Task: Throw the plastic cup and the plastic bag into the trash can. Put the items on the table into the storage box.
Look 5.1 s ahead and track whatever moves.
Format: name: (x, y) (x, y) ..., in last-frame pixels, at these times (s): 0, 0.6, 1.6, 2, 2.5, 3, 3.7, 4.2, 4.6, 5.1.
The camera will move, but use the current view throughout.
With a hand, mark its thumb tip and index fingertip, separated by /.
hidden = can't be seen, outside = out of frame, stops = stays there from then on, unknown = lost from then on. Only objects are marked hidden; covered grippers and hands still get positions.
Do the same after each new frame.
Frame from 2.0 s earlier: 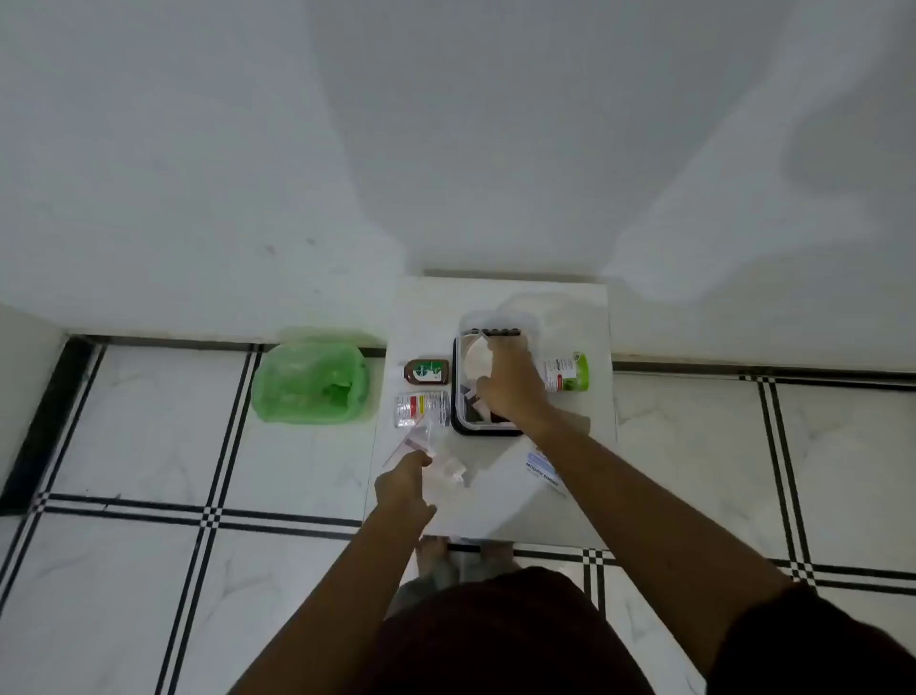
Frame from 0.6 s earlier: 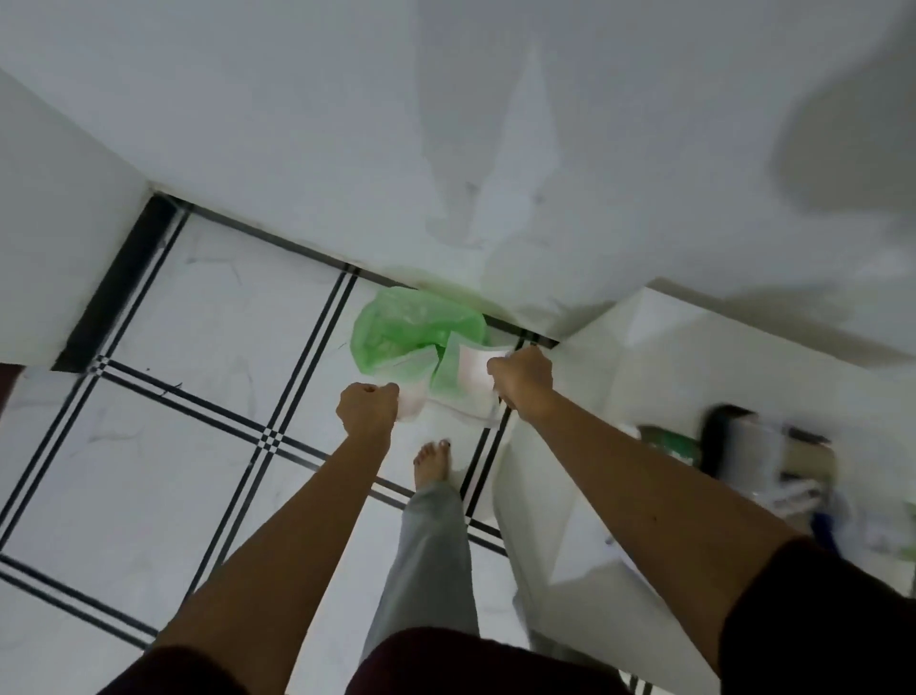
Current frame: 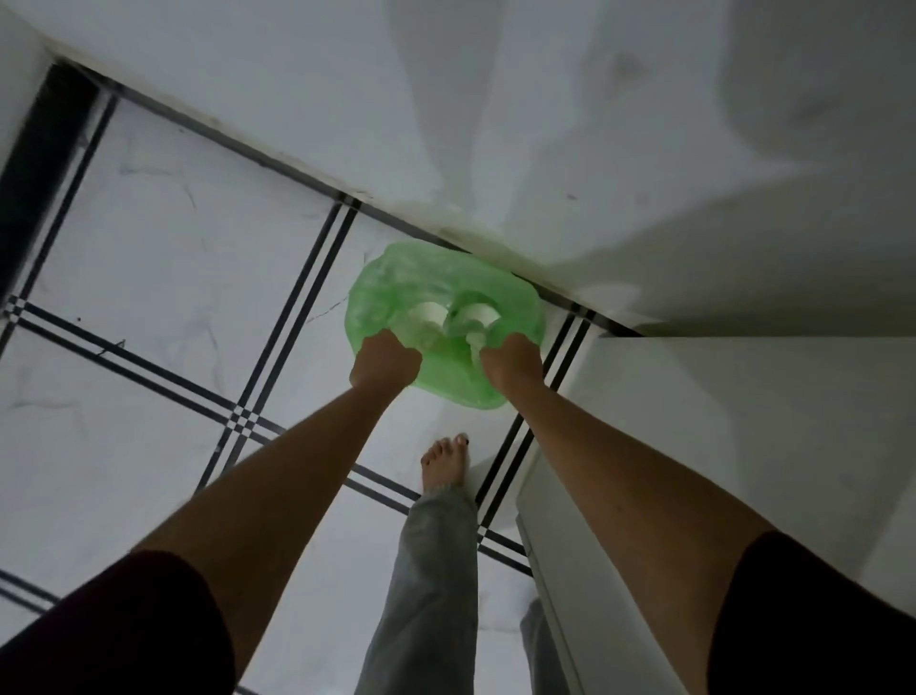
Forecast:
clear plastic wrapper: (424, 324) hidden (436, 345) stops
left hand: (406, 357)/(395, 354) (682, 654)/(651, 551) outside outside outside outside outside outside outside outside
right hand: (488, 353)/(499, 351) outside/(810, 621) outside outside outside outside outside outside outside outside

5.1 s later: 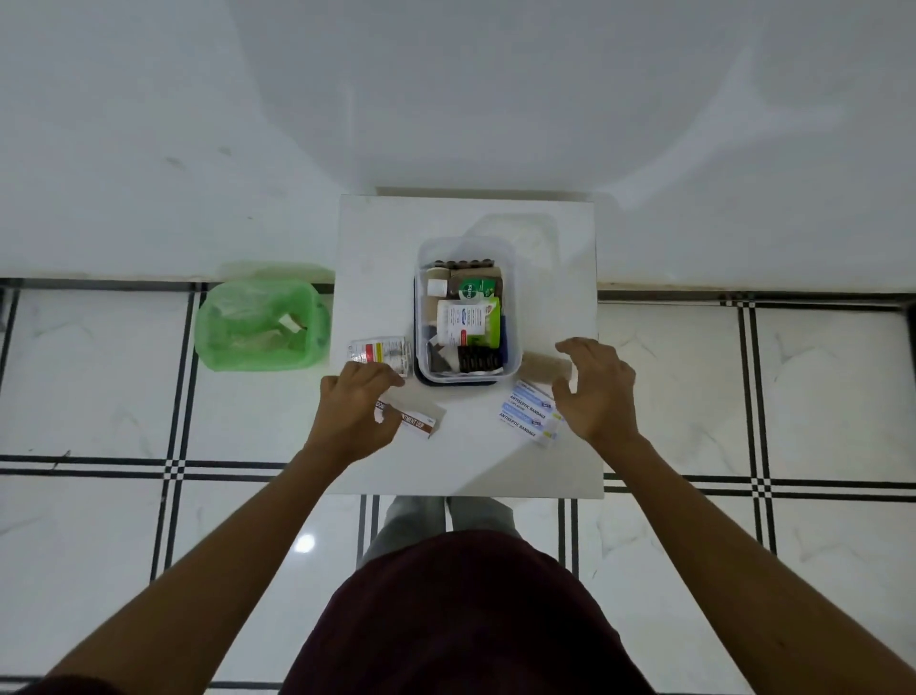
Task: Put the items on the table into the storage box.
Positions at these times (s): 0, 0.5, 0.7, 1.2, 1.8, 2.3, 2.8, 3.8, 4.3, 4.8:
long white and red ointment box: (404, 416) (407, 415) (400, 406) (413, 318) (433, 299) (433, 312) (434, 317) (433, 324) (435, 331) (435, 331)
tan bandage roll: (544, 368) (543, 362) (555, 357) (488, 354) (476, 359) stops
left hand: (391, 412)/(398, 387) (384, 437)/(395, 412) (392, 422)/(393, 397) (435, 321)/(403, 316) (455, 304)/(422, 262) (436, 316)/(418, 270) (432, 321)/(441, 276) (447, 356)/(444, 280) (398, 328)/(394, 294) (386, 378)/(383, 335)
right hand: (560, 379)/(560, 349) (552, 380)/(548, 354) (562, 374)/(564, 352) (495, 375)/(492, 338) (488, 347)/(482, 325) (499, 320)/(489, 295) (496, 323)/(484, 296) (500, 324)/(484, 295) (531, 319)/(536, 297) (513, 425)/(540, 378)

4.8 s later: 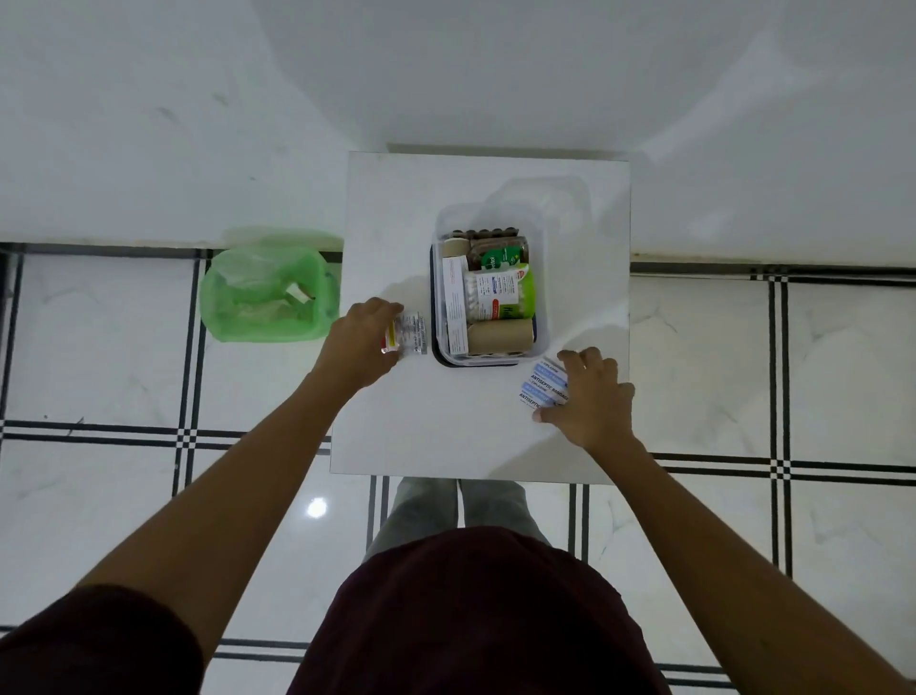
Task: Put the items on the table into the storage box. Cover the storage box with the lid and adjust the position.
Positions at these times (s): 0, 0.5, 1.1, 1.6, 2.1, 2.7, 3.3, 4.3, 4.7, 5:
silver pill strip with red and yellow stripes: (399, 334) (390, 337) (499, 299) (517, 323) (506, 319) (506, 319) (501, 325) (427, 334) stops
blue and white adhesive bandage strips: (548, 385) (554, 387) (582, 228) (473, 235) (482, 233) stops
clear plastic storage box: (491, 287) (491, 287) (491, 287) (491, 287) (491, 287) (491, 284) (486, 285) (464, 287) (409, 287) (416, 300)
left hand: (398, 355)/(396, 308) (382, 345)/(389, 340) (486, 298)/(496, 280) (494, 320)/(500, 296) (439, 273)/(425, 261) (443, 274)/(431, 282) (439, 274)/(430, 281) (407, 277)/(399, 285) (350, 284)/(343, 290) (360, 295)/(353, 300)
right hand: (534, 408)/(564, 358) (561, 384)/(563, 384) (589, 230)/(591, 221) (479, 226)/(472, 228) (513, 221)/(525, 198) (523, 253)/(540, 272) (526, 340)/(537, 339) (552, 305)/(544, 325) (502, 329)/(525, 341) (526, 325)/(537, 330)

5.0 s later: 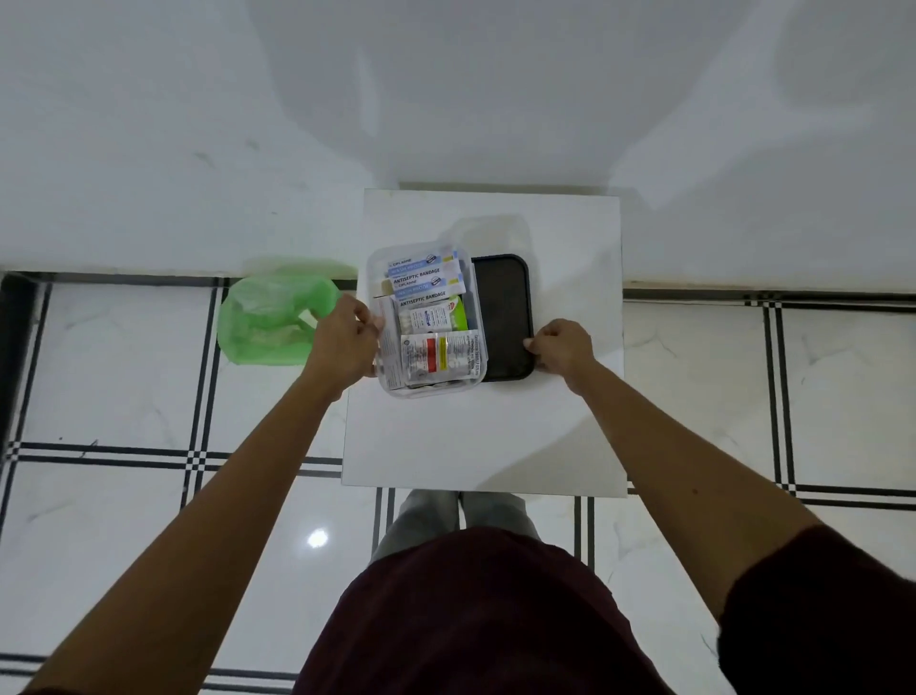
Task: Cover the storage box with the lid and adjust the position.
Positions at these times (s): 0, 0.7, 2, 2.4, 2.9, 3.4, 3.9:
clear plastic storage box: (426, 320) (473, 320) stops
black lid with first aid label: (494, 318) (512, 295) (473, 315) stops
left hand: (375, 315)/(369, 320) (430, 302)/(422, 309) (435, 363)/(428, 369) (436, 360)/(430, 367) (423, 313)/(421, 316) (429, 304)/(424, 311) (427, 251)/(427, 254)
right hand: (528, 344)/(538, 348) (470, 336)/(478, 313) (520, 350)/(528, 344) (519, 350)/(527, 352) (519, 314)/(527, 323) (520, 287)/(521, 307) (505, 240)/(504, 247)

